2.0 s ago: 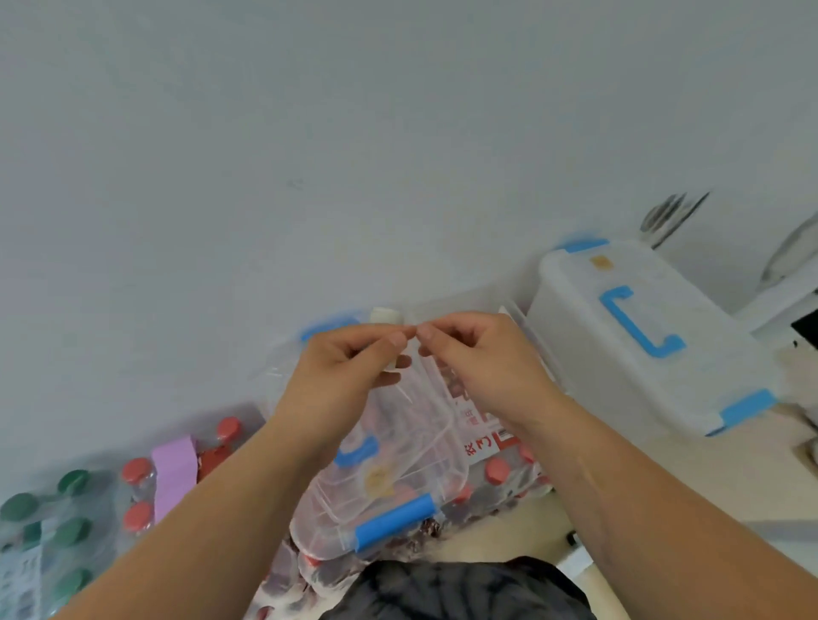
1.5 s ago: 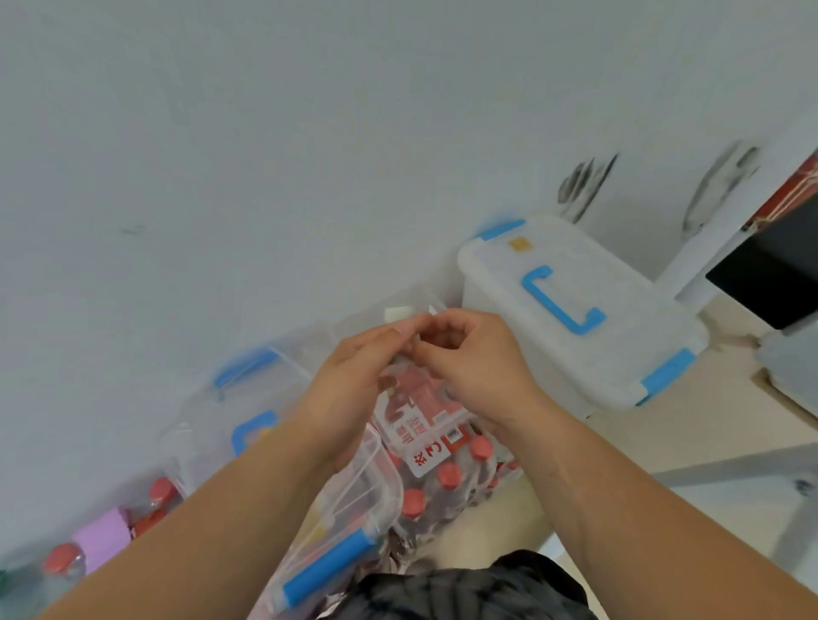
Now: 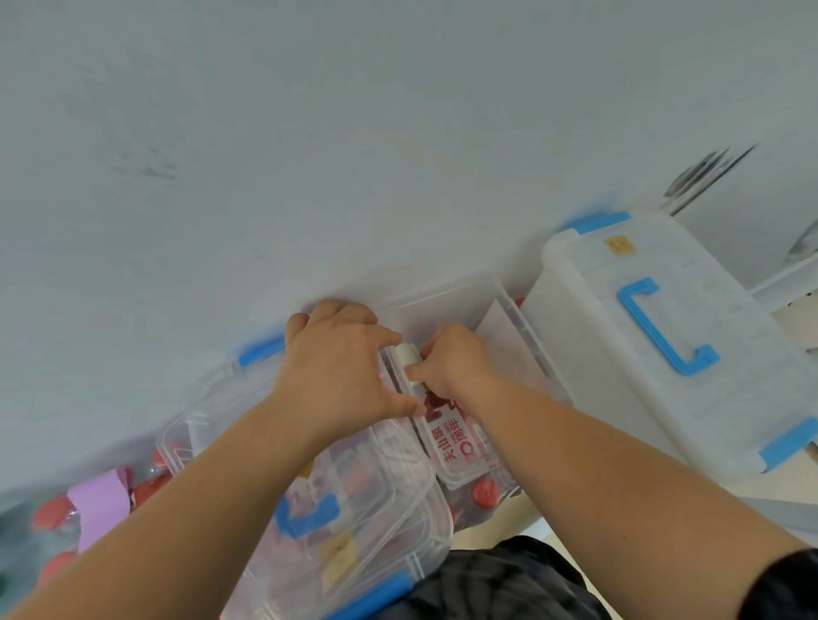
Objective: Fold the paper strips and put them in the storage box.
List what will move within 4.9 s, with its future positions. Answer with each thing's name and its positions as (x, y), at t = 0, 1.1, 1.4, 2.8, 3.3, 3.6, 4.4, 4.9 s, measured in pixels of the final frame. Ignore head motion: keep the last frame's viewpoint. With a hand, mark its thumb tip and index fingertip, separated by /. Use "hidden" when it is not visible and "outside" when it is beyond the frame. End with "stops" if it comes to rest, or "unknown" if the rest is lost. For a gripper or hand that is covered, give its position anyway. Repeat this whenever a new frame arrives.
clear plastic inner tray: (339, 479) (339, 479) (339, 479) (392, 417) (553, 370) (485, 378) (462, 369) (454, 359)
left hand: (431, 403)/(403, 329) (431, 402)/(402, 327) (430, 403)/(401, 325) (263, 359)/(280, 331) (510, 450)/(526, 425) (491, 496)/(481, 431) (476, 480)/(441, 382) (463, 453)/(434, 315)
right hand: (401, 373)/(419, 374) (409, 365)/(423, 371) (410, 360)/(427, 373) (509, 307)/(499, 321) (636, 320)/(646, 295) (574, 357)/(564, 322) (474, 389)/(496, 331) (452, 366)/(478, 306)

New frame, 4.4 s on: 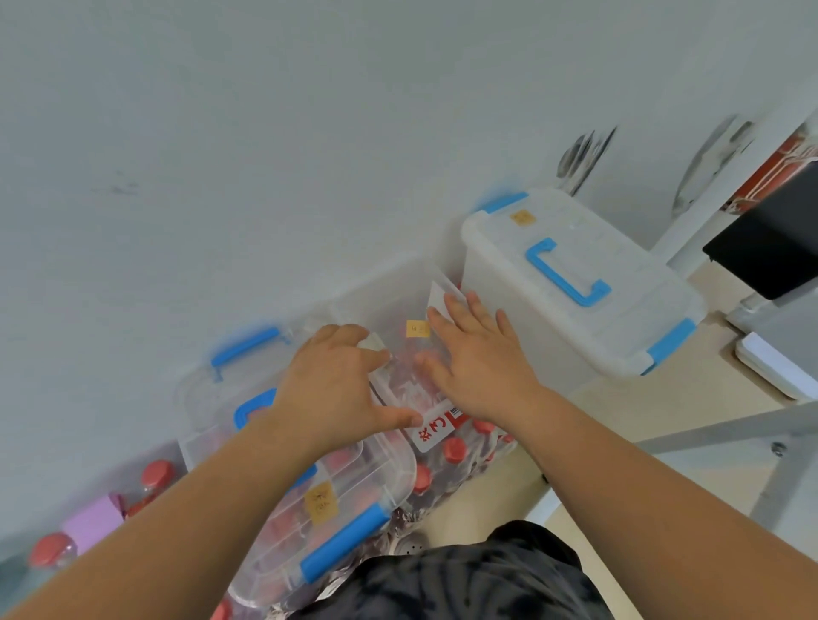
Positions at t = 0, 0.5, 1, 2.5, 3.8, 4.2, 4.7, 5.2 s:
purple paper strip: (93, 523) (93, 523) (93, 523) (93, 523) outside outside outside outside
clear plastic inner tray: (404, 332) (398, 328) (397, 329) (424, 329) stops
left hand: (426, 415)/(392, 350) (415, 399)/(378, 297) (418, 393)/(379, 289) outside outside outside outside outside
right hand: (418, 348)/(432, 301) (398, 334)/(414, 285) (387, 322)/(408, 269) outside/(57, 560) outside outside outside outside

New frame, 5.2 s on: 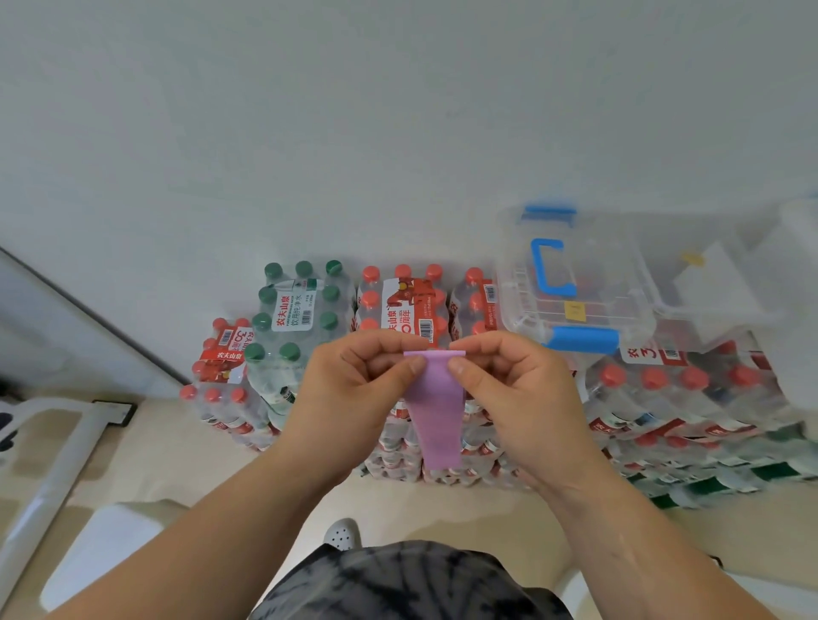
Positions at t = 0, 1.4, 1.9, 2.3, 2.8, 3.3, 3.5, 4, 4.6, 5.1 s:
purple paper strip: (436, 405) (454, 431) (438, 435) (438, 434) (449, 423) (441, 432) (445, 425) (436, 436) (433, 431) (439, 413)
left hand: (415, 361)/(426, 345) (440, 388)/(446, 372) (424, 383)/(437, 373) (430, 382)/(433, 369) (431, 378)/(441, 371) (431, 387)/(438, 373) (429, 379)/(439, 363) (428, 378)/(432, 369) stops
right hand: (452, 363)/(448, 347) (456, 376)/(456, 373) (446, 385)/(444, 377) (446, 385)/(447, 378) (453, 378)/(447, 366) (452, 384)/(445, 375) (452, 380)/(443, 371) (451, 374)/(443, 360) stops

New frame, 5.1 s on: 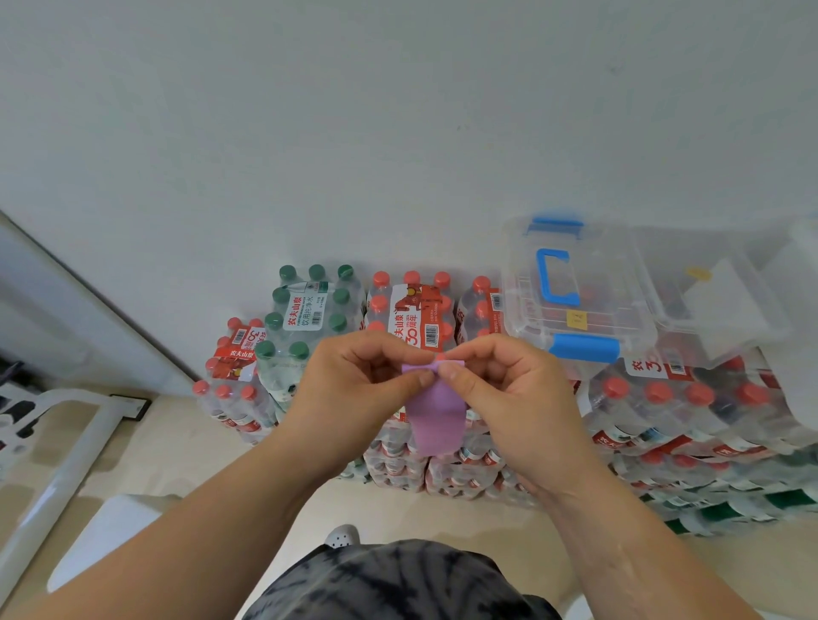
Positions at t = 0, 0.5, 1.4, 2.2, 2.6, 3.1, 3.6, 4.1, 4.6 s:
purple paper strip: (435, 407) (442, 415) (443, 405) (435, 395) (438, 406) (440, 395) (442, 391) (447, 397) (454, 395)
left hand: (425, 374)/(430, 360) (430, 375)/(426, 347) (434, 368)/(431, 360) (432, 364)/(431, 343) (434, 357)/(434, 342) (429, 363)/(430, 346) (437, 364)/(445, 347) (444, 361)/(452, 343) (453, 357)/(458, 335)
right hand: (444, 367)/(444, 357) (448, 362)/(456, 347) (448, 359)/(466, 337) (448, 355)/(461, 341) (451, 353)/(464, 341) (462, 347)/(468, 345) (474, 342)/(477, 354) (484, 344)/(481, 353) (479, 345)/(486, 348)

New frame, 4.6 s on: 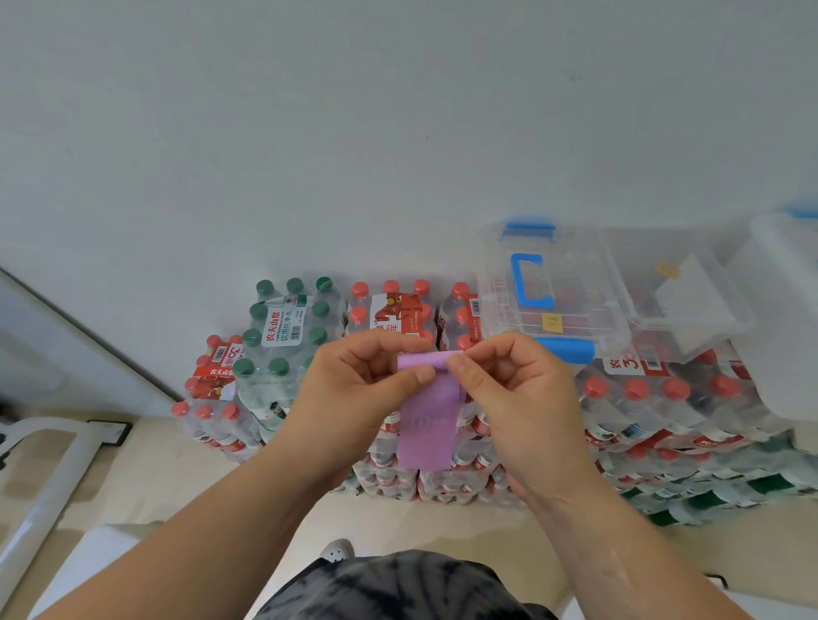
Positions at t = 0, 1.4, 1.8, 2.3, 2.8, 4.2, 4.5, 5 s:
purple paper strip: (428, 409) (423, 379) (422, 370) (426, 385) (430, 400) stops
left hand: (426, 370)/(430, 348) (405, 336)/(417, 332) (403, 340)/(414, 336) (411, 358)/(410, 345) (425, 378)/(421, 361) (412, 372)/(413, 350) stops
right hand: (451, 357)/(458, 359) (434, 367)/(442, 359) (434, 367)/(442, 373) (435, 373)/(449, 371) (444, 361)/(450, 367) (433, 359)/(447, 365) (439, 359)/(447, 367) (441, 357)/(447, 362)

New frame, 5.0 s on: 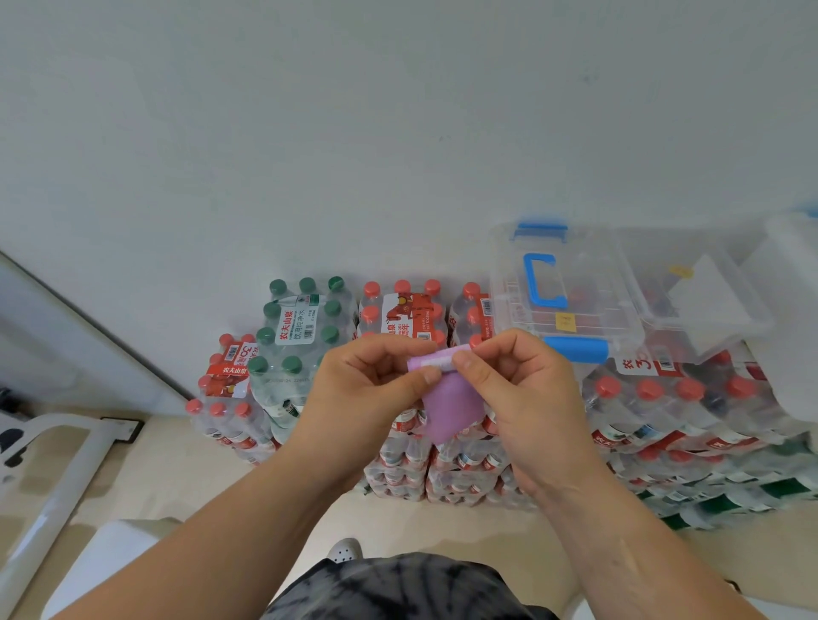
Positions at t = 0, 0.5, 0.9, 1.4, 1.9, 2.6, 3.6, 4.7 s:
purple paper strip: (449, 392) (449, 387) (445, 386) (441, 378) (440, 367) (445, 368) (500, 299) (539, 308)
left hand: (436, 370)/(436, 348) (431, 364)/(438, 353) (434, 367)/(431, 354) (431, 371)/(435, 351) (428, 381)/(431, 346) (430, 371)/(431, 344) (484, 302)/(494, 295) (443, 339)/(432, 319)
right hand: (459, 354)/(464, 359) (449, 357)/(463, 358) (448, 354)/(466, 365) (450, 358)/(461, 364) (455, 363)/(469, 338) (451, 366)/(457, 348) (494, 297)/(490, 296) (536, 303)/(531, 308)

